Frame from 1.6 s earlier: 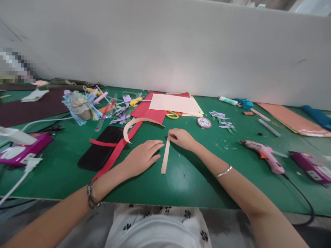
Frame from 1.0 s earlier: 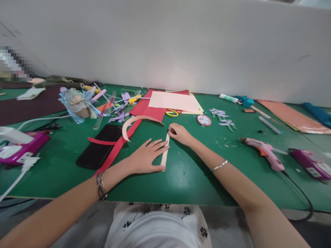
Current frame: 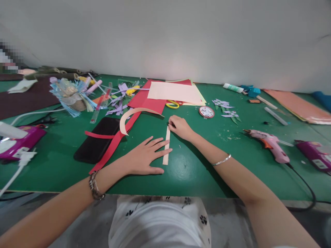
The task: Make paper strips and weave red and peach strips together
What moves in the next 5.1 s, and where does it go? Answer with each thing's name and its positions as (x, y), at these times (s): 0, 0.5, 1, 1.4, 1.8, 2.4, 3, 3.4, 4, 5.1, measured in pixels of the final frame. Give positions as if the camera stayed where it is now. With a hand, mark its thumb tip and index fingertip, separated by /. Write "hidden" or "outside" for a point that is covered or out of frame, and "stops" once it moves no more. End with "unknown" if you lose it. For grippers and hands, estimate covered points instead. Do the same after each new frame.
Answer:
short peach paper strip: (168, 143) (168, 143) (169, 142) (169, 142) (169, 142) (169, 142) (170, 142) (169, 142) (170, 142) (171, 137)
left hand: (164, 173)/(172, 150) (166, 174)/(174, 151) (163, 179)/(170, 149) (160, 183)/(171, 157) (161, 183)/(173, 159) (160, 189)/(173, 157) (159, 191)/(173, 161) (158, 191)/(173, 163) (158, 192)/(174, 164) (157, 191)/(172, 166)
right hand: (171, 125)/(170, 127) (165, 133)/(167, 128) (165, 133)/(166, 127) (165, 133)/(166, 128) (167, 131)/(166, 127) (167, 130)/(166, 127) (168, 125)/(166, 125) (168, 127)/(165, 125) (165, 124)/(165, 124) (169, 121)/(172, 124)

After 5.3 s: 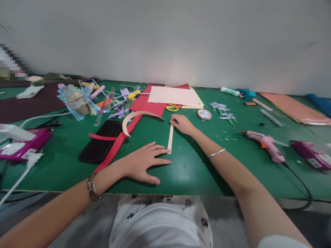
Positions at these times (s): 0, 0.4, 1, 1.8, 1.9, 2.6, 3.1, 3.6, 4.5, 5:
short peach paper strip: (171, 136) (167, 126) stops
long peach paper strip: (134, 114) (134, 114) (148, 123) (174, 154) (174, 155) (171, 155) (167, 155) (166, 156) (168, 155) (169, 157)
left hand: (159, 186)/(171, 164) (160, 155)/(161, 154) (147, 125)/(153, 115) (165, 158)/(162, 160) (165, 157)/(160, 160) (157, 159)/(154, 163) (156, 154)/(149, 161) (155, 155)/(147, 161) (146, 156)/(135, 164) (154, 156)/(145, 160)
right hand: (171, 121)/(173, 124) (153, 114)/(153, 108) (168, 122)/(166, 124) (173, 160)/(171, 159) (172, 159)/(172, 160) (170, 156)/(169, 159) (165, 153)/(172, 156) (165, 152)/(172, 155) (165, 153)/(172, 155) (162, 157)/(165, 158)

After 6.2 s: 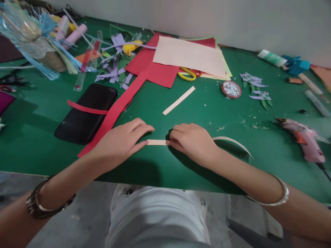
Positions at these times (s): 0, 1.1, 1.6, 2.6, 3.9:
long peach paper strip: (182, 142) (200, 143) (204, 143) (190, 145) (191, 145)
left hand: (149, 140)/(153, 135) (173, 176)/(176, 144) (178, 178)/(180, 146) (194, 146)/(184, 147) (190, 142)/(178, 145)
right hand: (168, 141)/(174, 142) (206, 144)/(206, 146) (215, 144)/(216, 148) (199, 144)/(203, 148) (221, 142)/(228, 148)

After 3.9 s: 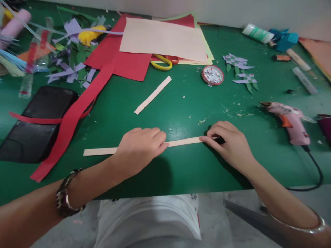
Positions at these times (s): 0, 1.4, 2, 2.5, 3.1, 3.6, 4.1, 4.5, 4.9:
long peach paper strip: (169, 144) (153, 146) (149, 147) stops
left hand: (166, 141)/(155, 146) (182, 142)/(169, 146) (182, 143)/(169, 145) (174, 142)/(186, 142) (178, 144)/(194, 145) (180, 144)/(186, 142) (182, 143)/(169, 144) stops
right hand: (202, 137)/(210, 142) (200, 141)/(205, 147) (200, 140)/(207, 147) (205, 141)/(208, 147) (209, 143)/(209, 142) (197, 140)/(201, 143) (206, 142)/(202, 142) (202, 145)/(203, 144) (201, 143)/(203, 148)

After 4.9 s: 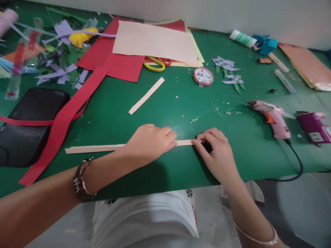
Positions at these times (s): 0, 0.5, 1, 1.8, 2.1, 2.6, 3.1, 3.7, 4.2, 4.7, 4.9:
left hand: (174, 141)/(163, 142) (171, 140)/(174, 140) (172, 140)/(187, 143) (170, 141)/(186, 144) (171, 143)/(184, 144) (174, 143)/(168, 139) (170, 143)/(158, 146) (155, 143)/(144, 146) (154, 142)/(142, 145) (154, 142)/(141, 146) (146, 142)/(134, 148)
right hand: (193, 140)/(196, 145) (193, 139)/(197, 145) (192, 140)/(197, 144) (196, 137)/(200, 144) (207, 137)/(203, 138) (187, 146)/(185, 141) (178, 142)/(176, 146) (172, 139)/(177, 146) (171, 140)/(179, 145) (183, 137)/(192, 144) (183, 137)/(192, 144)

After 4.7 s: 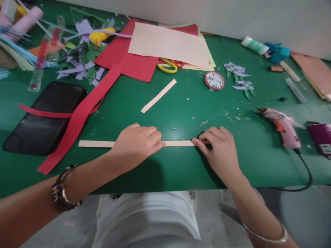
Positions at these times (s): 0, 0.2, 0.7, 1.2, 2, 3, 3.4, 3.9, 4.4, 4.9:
long peach paper strip: (150, 144) (151, 144) (151, 145) (151, 144) (160, 144) (158, 143) (156, 143) (160, 139) (156, 142) (148, 147)
left hand: (165, 141)/(151, 145) (157, 141)/(144, 146) (129, 141)/(122, 149) (115, 143)/(106, 147) (149, 144)/(143, 145) (132, 142)/(119, 148) (116, 143)/(121, 139) (139, 141)/(142, 140) (154, 142)/(144, 144) (99, 153)/(92, 174)
right hand: (193, 138)/(201, 147) (192, 139)/(201, 147) (192, 139)/(201, 147) (193, 139)/(202, 146) (164, 146)/(164, 147) (158, 141)/(167, 145) (158, 141)/(166, 143) (160, 144)/(156, 142) (156, 142)/(159, 152) (191, 143)/(196, 154)

